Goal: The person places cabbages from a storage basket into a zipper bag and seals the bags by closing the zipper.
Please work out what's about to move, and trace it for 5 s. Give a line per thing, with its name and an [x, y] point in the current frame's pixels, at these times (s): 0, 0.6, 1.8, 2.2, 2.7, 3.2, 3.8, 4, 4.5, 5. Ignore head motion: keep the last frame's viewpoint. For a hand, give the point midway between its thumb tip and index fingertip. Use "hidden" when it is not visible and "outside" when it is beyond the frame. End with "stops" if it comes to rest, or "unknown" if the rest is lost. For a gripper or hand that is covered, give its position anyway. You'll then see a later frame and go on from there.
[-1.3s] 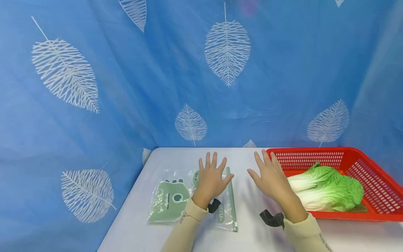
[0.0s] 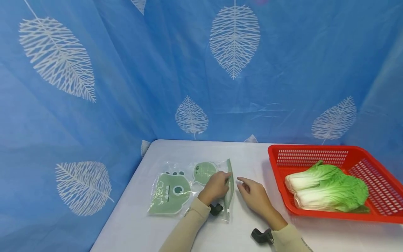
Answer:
clear zipper bag with green cartoon print: [191, 189] [199, 186] stops
left hand: [230, 181] [238, 179] [236, 169] [238, 174] [226, 164] stops
right hand: [239, 183] [240, 181] [244, 179] [244, 180] [241, 180] [239, 178] [246, 185] [261, 190] [311, 182] [318, 190]

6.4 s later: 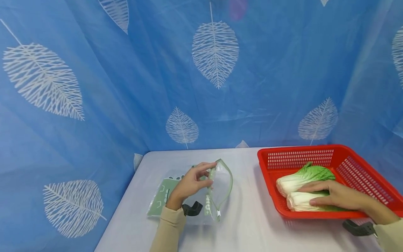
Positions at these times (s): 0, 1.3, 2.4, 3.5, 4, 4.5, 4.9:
clear zipper bag with green cartoon print: [191, 195] [192, 194] [189, 192] [187, 190] [188, 189] [191, 189] [189, 186]
napa cabbage: [322, 201] [317, 185] [241, 188] [232, 206] [232, 207] [232, 203] [226, 192]
right hand: [308, 197] [306, 176] [245, 172] [240, 202] [238, 207] [236, 204] [228, 192]

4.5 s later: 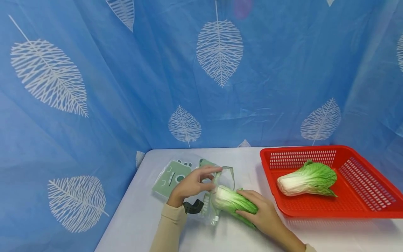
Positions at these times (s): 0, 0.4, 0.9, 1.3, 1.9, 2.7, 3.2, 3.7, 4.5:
clear zipper bag with green cartoon print: [193, 187] [191, 184] [191, 183] [184, 186] [201, 183] [214, 180] [208, 180] [213, 180] [221, 145]
napa cabbage: [235, 202] [228, 191] [222, 185] [220, 189] [223, 176] [219, 171] [219, 176] [219, 173] [225, 161]
left hand: [220, 178] [220, 176] [220, 173] [216, 170] [207, 158] [205, 150] [201, 150] [196, 151] [201, 118]
right hand: [238, 203] [230, 191] [224, 184] [222, 186] [255, 165] [238, 168] [234, 174] [240, 160] [236, 101]

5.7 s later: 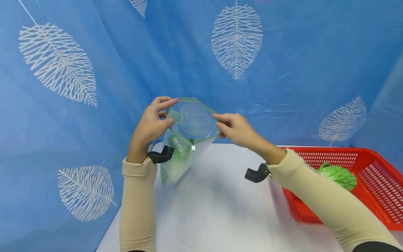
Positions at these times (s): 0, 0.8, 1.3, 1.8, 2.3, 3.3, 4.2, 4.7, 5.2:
clear zipper bag with green cartoon print: [186, 140] [199, 169] [204, 175] stops
napa cabbage: [178, 158] [191, 166] [198, 169] stops
left hand: [178, 109] [233, 154] [240, 165] [241, 167] [237, 165] stops
right hand: [215, 121] [243, 166] [247, 177] [248, 178] [244, 179] [296, 176] [305, 178] [304, 179] [305, 173]

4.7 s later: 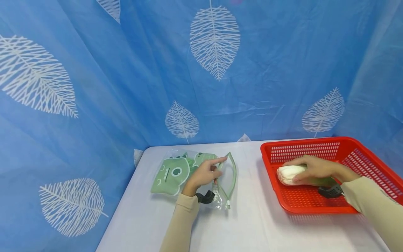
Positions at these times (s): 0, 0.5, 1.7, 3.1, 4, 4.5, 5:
napa cabbage: [307, 175] [305, 172] [241, 169] [241, 185] [239, 187] [234, 178] [229, 178]
right hand: [290, 174] [290, 169] [238, 158] [246, 180] [242, 184] [237, 177] [228, 177]

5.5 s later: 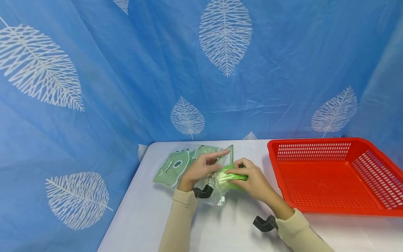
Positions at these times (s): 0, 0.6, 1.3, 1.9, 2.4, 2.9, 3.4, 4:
clear zipper bag with green cartoon print: [193, 171] [194, 170] [194, 168] [218, 165] [221, 164] [225, 152] [229, 143] [220, 146]
napa cabbage: [230, 178] [230, 182] [230, 174] [225, 156] [234, 158] [227, 144] [229, 147] [223, 153]
left hand: [228, 159] [228, 161] [219, 151] [212, 130] [216, 132] [208, 123] [209, 116] [200, 112]
right hand: [229, 180] [229, 180] [255, 163] [241, 147] [243, 155] [246, 127] [244, 105] [228, 103]

